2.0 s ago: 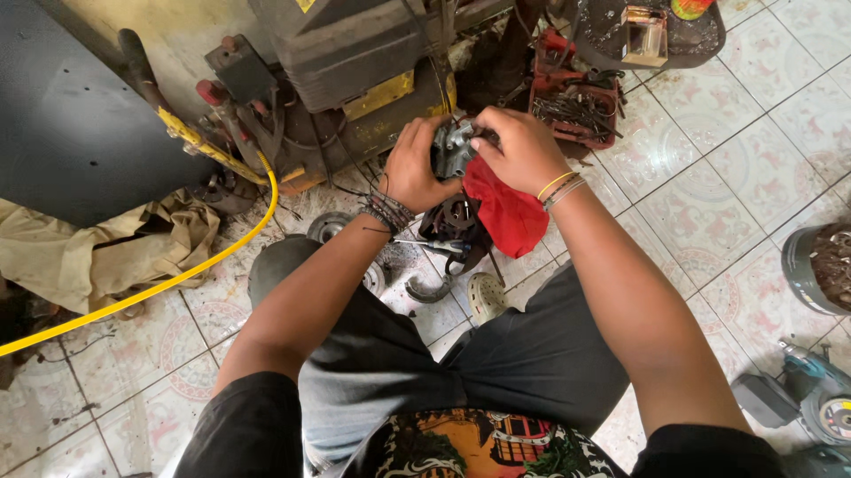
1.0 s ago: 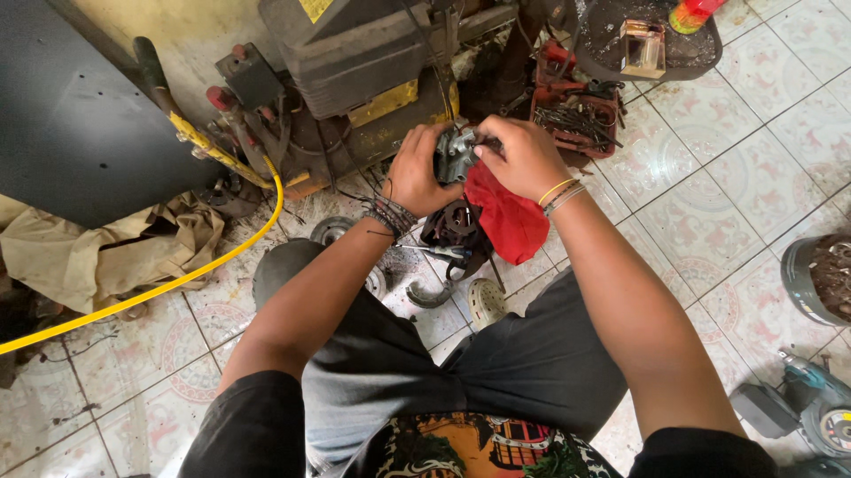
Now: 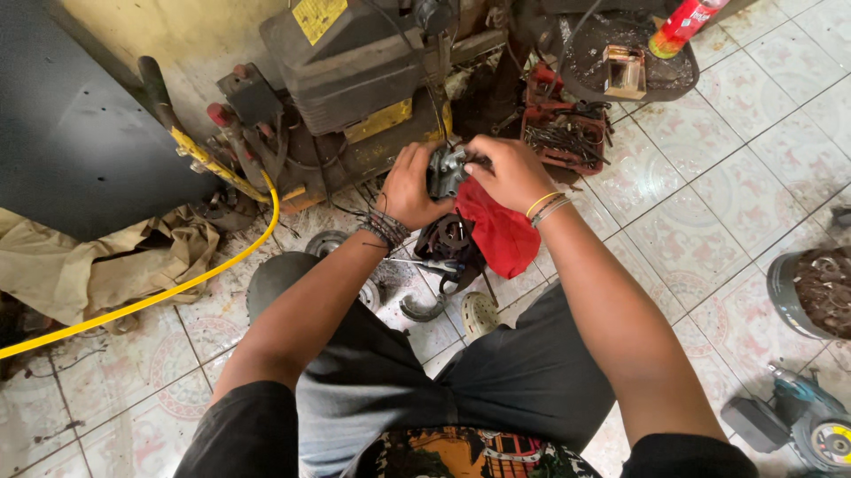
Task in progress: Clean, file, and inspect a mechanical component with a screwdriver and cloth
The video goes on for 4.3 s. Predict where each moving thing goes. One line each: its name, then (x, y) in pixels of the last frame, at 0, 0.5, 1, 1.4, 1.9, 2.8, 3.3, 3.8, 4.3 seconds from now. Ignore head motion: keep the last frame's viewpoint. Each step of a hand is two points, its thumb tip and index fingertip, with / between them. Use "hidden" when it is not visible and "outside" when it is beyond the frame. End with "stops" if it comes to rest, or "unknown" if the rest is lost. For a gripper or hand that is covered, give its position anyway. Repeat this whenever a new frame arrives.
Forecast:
grey metal carburetor: (447, 171) (445, 176) (461, 180) (504, 198) (551, 238) (408, 251) (395, 256) (379, 269) (397, 181)
red cloth: (499, 230) (502, 233) (508, 236) (522, 242) (500, 206) stops
blue and grey screwdriver: (431, 264) (431, 264) (431, 264) (431, 264) (431, 264) (431, 264) (431, 264) (428, 259) (490, 157)
left hand: (450, 198)/(443, 144) (453, 206)/(439, 151) (466, 209)/(461, 158) (504, 221)/(510, 172) (543, 257)/(567, 222) (419, 269)/(393, 240) (403, 274)/(387, 244) (384, 288)/(368, 256) (403, 207)/(380, 156)
right hand: (471, 170)/(470, 158) (465, 175)/(466, 163) (482, 178)/(485, 171) (526, 196)/(532, 194) (566, 245)/(572, 241) (413, 236)/(415, 233) (442, 263)/(439, 251) (444, 259)/(446, 257) (514, 160)/(510, 146)

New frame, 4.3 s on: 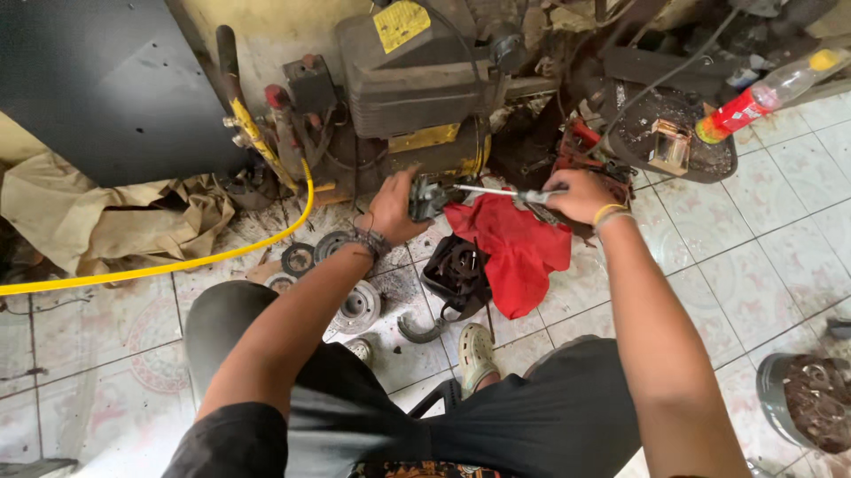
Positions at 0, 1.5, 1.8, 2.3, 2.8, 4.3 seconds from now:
grey metal carburetor: (429, 198) (423, 210) stops
blue and grey screwdriver: (525, 197) (534, 189) (541, 189) (537, 191) (534, 192) (528, 194)
left hand: (429, 225)/(419, 171) (431, 237)/(422, 184) (432, 238)/(423, 186) (427, 237)/(425, 188) (426, 236)/(424, 189) (425, 240)/(416, 192)
right hand: (545, 203)/(543, 190) (567, 173)/(595, 165) (572, 173)/(596, 165) (570, 175)/(592, 163) (574, 174)/(598, 163) (567, 179)/(574, 147)

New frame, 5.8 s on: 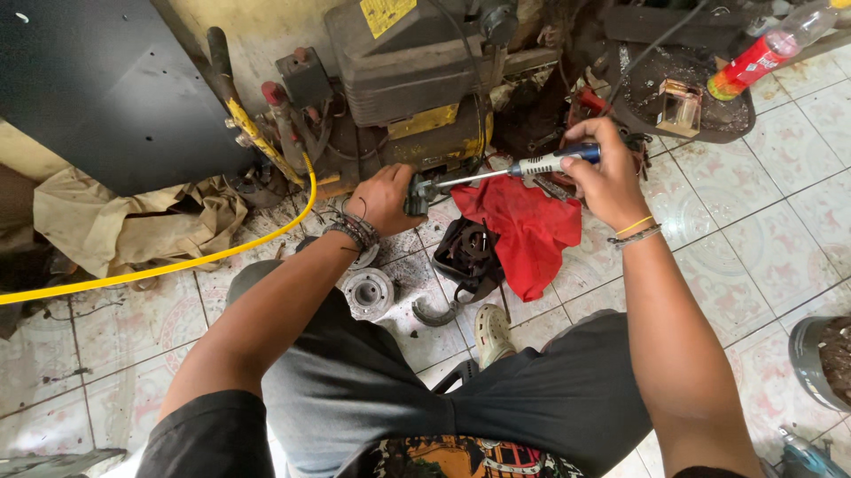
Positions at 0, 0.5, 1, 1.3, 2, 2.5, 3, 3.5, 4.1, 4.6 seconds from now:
right hand: (566, 157)/(571, 133) (566, 160)/(571, 135) (563, 149)/(572, 135) (574, 136)/(566, 154) (559, 166)/(565, 143) (566, 158)/(566, 139) (559, 164)/(565, 142) (559, 164)/(562, 139) (558, 172)/(552, 145) (559, 162)/(559, 152)

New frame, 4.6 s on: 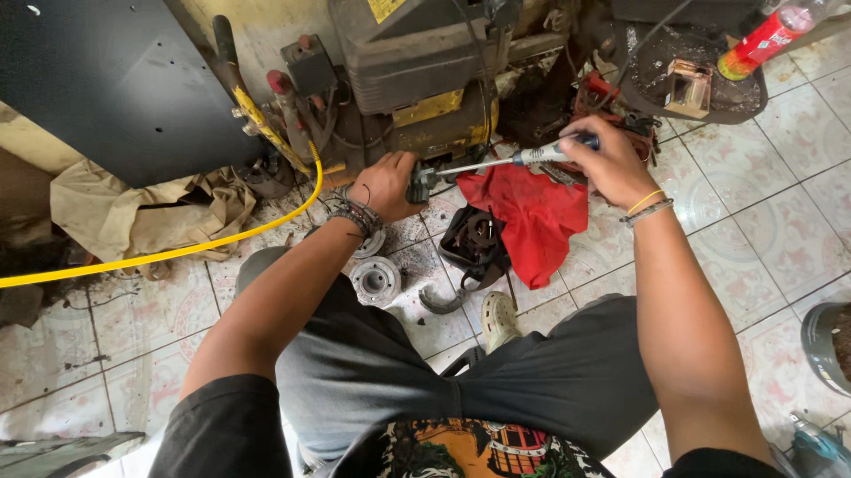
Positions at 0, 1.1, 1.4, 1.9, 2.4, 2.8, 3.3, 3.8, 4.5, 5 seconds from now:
right hand: (564, 145)/(564, 136) (550, 156)/(554, 135) (548, 153)/(554, 132) (546, 157)/(559, 138) (557, 148)/(567, 128) (552, 146)/(568, 127) (554, 145)/(568, 127) (541, 177)/(544, 154) (537, 180)/(544, 159) (538, 180)/(544, 163)

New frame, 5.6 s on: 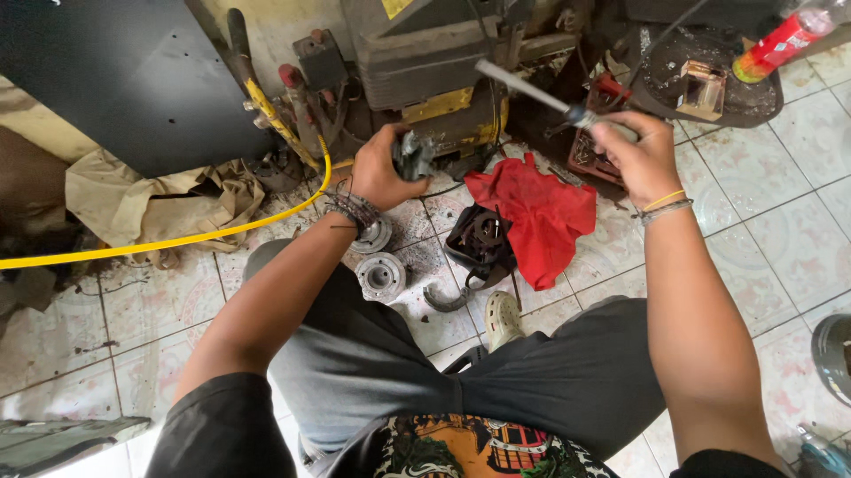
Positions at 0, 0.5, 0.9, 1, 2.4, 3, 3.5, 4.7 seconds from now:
grey metal carburetor: (414, 155) (462, 129) (498, 128) (511, 129) (497, 147) (526, 132) (514, 131) (443, 162)
blue and grey screwdriver: (577, 116) (560, 81) (567, 82) (586, 87) (558, 79) (603, 71) (589, 69) (562, 170)
left hand: (428, 177)/(407, 128) (485, 154)/(450, 105) (522, 156)/(491, 104) (534, 159)/(502, 104) (518, 154)/(490, 118) (502, 85)/(538, 98) (491, 85)/(537, 96) (460, 158)/(420, 172)
right hand: (596, 126)/(595, 118) (527, 110)/(528, 98) (521, 109)/(527, 105) (537, 109)/(540, 107) (525, 92)/(532, 103) (568, 76)/(573, 87) (555, 76)/(555, 96) (564, 184)/(571, 177)

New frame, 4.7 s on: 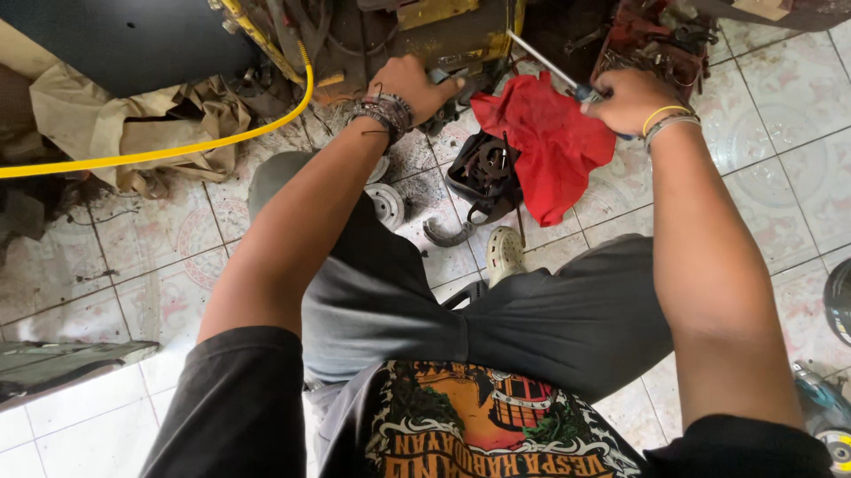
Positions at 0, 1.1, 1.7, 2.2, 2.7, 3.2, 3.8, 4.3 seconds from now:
grey metal carburetor: (443, 80) (385, 133) (423, 185) (430, 197) (430, 195) (436, 195) stops
blue and grey screwdriver: (582, 92) (483, 184) (484, 185) (465, 183) (440, 189) stops
left hand: (463, 76)/(416, 92) (394, 138)/(369, 128) (432, 177)/(411, 181) (434, 185)/(414, 194) (437, 188)/(421, 184) (437, 191)/(424, 186) (331, 154)/(330, 157) (322, 170)/(304, 178)
right hand: (583, 108)/(593, 100) (479, 186)/(488, 184) (482, 196)/(490, 192) (462, 197)/(473, 192) (439, 204)/(444, 197) (445, 201)/(449, 198) (496, 176)/(506, 160) (495, 169)/(502, 165)

